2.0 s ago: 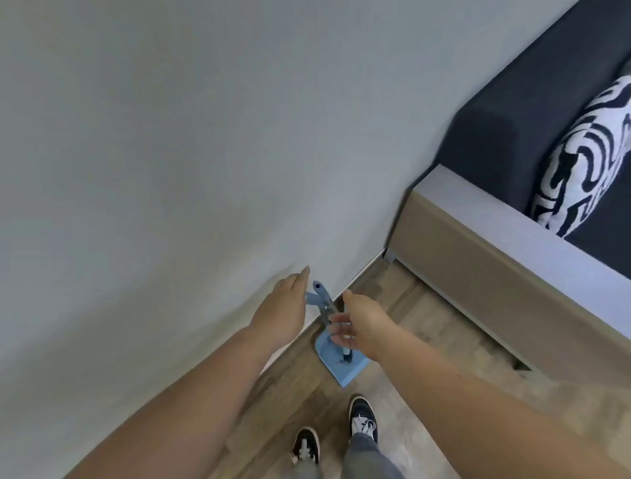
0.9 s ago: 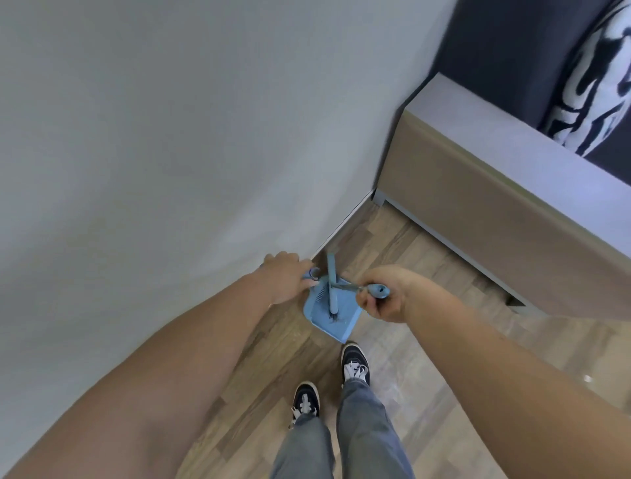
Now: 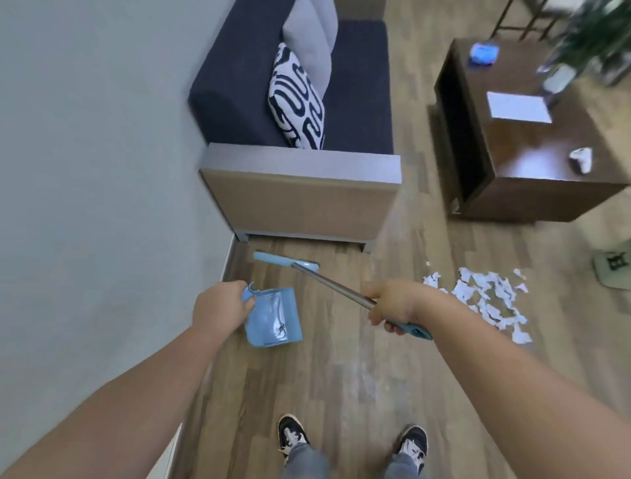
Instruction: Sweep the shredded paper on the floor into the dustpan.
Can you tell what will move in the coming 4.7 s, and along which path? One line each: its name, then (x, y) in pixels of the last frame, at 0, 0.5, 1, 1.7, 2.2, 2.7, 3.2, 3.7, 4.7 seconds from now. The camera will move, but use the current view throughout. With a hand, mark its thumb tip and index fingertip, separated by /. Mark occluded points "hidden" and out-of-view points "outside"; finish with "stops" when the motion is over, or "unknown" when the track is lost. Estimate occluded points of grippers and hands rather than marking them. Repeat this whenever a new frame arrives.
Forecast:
blue broom with metal handle: (330, 283) (562, 331) outside (543, 239) (531, 265) (585, 276) (598, 268) (602, 303) (592, 309)
blue long-handled dustpan: (271, 316) (507, 340) (556, 310) (501, 261) (505, 275) (538, 294) (552, 295) (550, 309) (547, 304)
left hand: (253, 291)/(239, 306) (451, 306)/(440, 318) (514, 288)/(500, 302) (474, 269)/(468, 278) (472, 289)/(466, 297) (497, 305)/(493, 309) (506, 307)/(510, 309) (506, 314)/(500, 318) (502, 312)/(498, 314)
right hand: (374, 318)/(369, 314) outside/(613, 383) outside (586, 263)/(573, 264) (582, 284)/(571, 288) outside/(630, 289) outside/(627, 300) outside/(626, 335) outside/(629, 339)

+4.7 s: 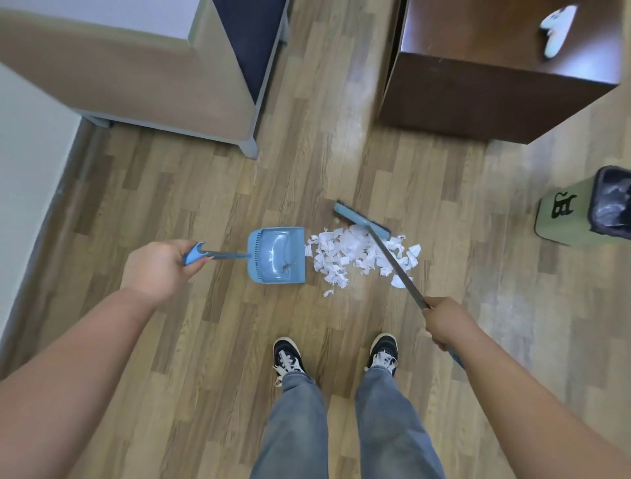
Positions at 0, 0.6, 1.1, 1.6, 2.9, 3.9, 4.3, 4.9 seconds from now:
blue broom with metal handle: (394, 265) (404, 292) (327, 285) (270, 287) (312, 260) (305, 247) (261, 240) (296, 252)
blue long-handled dustpan: (275, 255) (260, 266) (249, 267) (225, 276) (201, 278) (194, 291) (188, 292) (186, 292)
shredded white paper: (355, 254) (355, 254) (311, 253) (261, 263) (181, 280) stops
left hand: (205, 258)/(195, 261) (198, 262)/(184, 268) (201, 260)/(187, 269) (181, 264)/(172, 275) (146, 271)/(142, 276) (134, 291)/(129, 297) (132, 293)/(123, 306) (128, 293)/(121, 304)
right hand: (436, 315)/(420, 311) (389, 337)/(388, 342) (306, 345)/(315, 346) (283, 338)/(281, 341) (362, 295)/(354, 283) (355, 281)/(341, 267) (312, 268)/(301, 260) (347, 286)/(337, 275)

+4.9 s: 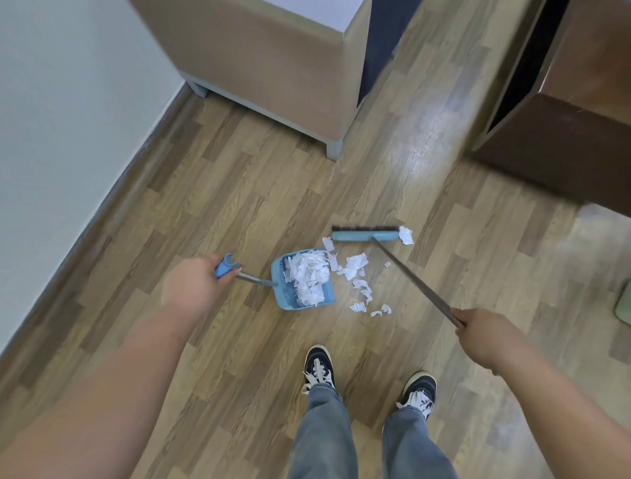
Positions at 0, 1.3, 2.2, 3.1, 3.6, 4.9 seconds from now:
blue broom with metal handle: (407, 272) (365, 250) (360, 315) (365, 330) (402, 355) (292, 385)
blue long-handled dustpan: (288, 281) (284, 284) (274, 289) (284, 296) (273, 328) (246, 338)
shredded white paper: (310, 275) (310, 275) (297, 283) (298, 293) (298, 293) (284, 309)
left hand: (236, 267)/(225, 276) (227, 271)/(216, 285) (211, 276)/(204, 290) (218, 281)/(209, 287) (200, 304)/(178, 318) (196, 316)/(186, 326)
right hand: (466, 325)/(448, 308) (396, 308)/(390, 286) (406, 372)/(387, 371) (399, 392)/(382, 380) (420, 425)/(414, 403) (298, 470)/(296, 448)

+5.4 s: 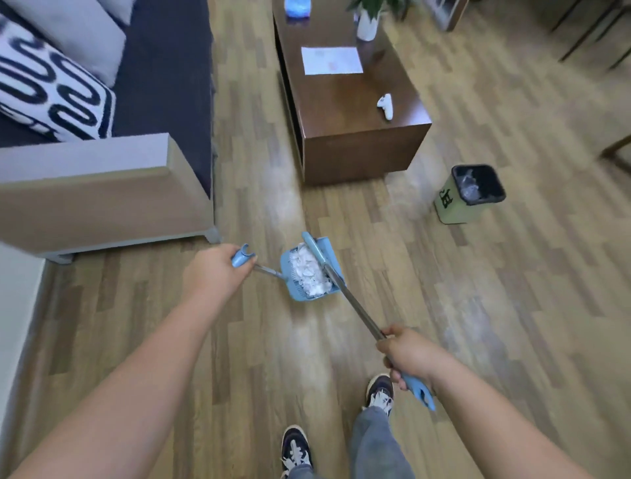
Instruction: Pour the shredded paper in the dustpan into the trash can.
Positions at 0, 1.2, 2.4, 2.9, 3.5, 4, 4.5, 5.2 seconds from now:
blue broom with metal handle: (353, 301) (629, 113) outside outside outside (622, 143) (614, 138) (616, 144)
blue long-handled dustpan: (296, 273) (586, 71) (598, 68) (593, 67) (602, 70) (607, 75) (609, 79) (613, 74)
shredded white paper: (309, 272) (524, 124) (545, 112) (544, 121) (555, 122) (571, 121) (574, 127) (574, 127)
left hand: (253, 256)/(240, 269) (561, 30)/(545, 37) (586, 72)/(576, 67) (576, 83)/(571, 77) (582, 84)/(577, 77) (570, 88)/(574, 80) (574, 90)/(575, 83) (580, 79)/(580, 75)
right hand: (384, 350)/(377, 342) outside outside outside outside outside outside/(624, 170) outside/(626, 178)

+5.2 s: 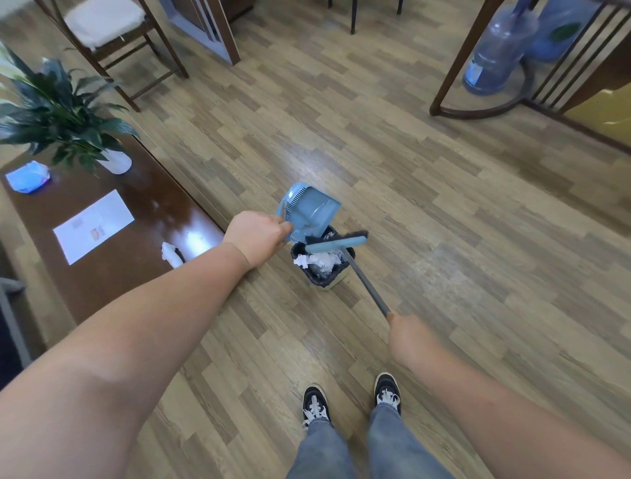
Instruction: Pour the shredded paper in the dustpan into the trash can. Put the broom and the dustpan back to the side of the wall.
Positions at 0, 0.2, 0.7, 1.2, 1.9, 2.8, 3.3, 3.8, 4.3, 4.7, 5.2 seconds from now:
blue broom with metal handle: (363, 278) (371, 284) (365, 286) (343, 259) (342, 245) outside hidden hidden hidden hidden outside
blue long-handled dustpan: (307, 211) (301, 213) (285, 213) (283, 214) (270, 221) outside hidden hidden hidden hidden outside
left hand: (275, 239)/(271, 236) (272, 240)/(267, 237) (262, 238)/(256, 233) (257, 243)/(250, 237) (233, 231)/(225, 226) outside unknown
right hand: (405, 332)/(393, 316) (417, 343)/(404, 327) (412, 339)/(398, 326) (389, 320)/(373, 295) (362, 278)/(355, 278) outside unknown

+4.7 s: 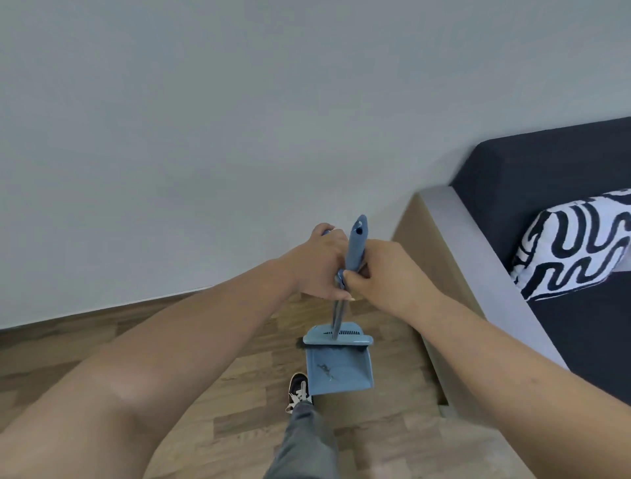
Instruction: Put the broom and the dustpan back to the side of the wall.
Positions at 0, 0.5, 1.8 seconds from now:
blue broom with metal handle: (341, 301) (312, 233) (317, 229)
blue long-handled dustpan: (338, 360) (311, 274) (319, 258)
left hand: (354, 295)/(345, 283) (319, 242)/(311, 216) (316, 229)/(316, 217)
right hand: (350, 272)/(361, 275) (318, 226)/(320, 221) (316, 213)/(317, 211)

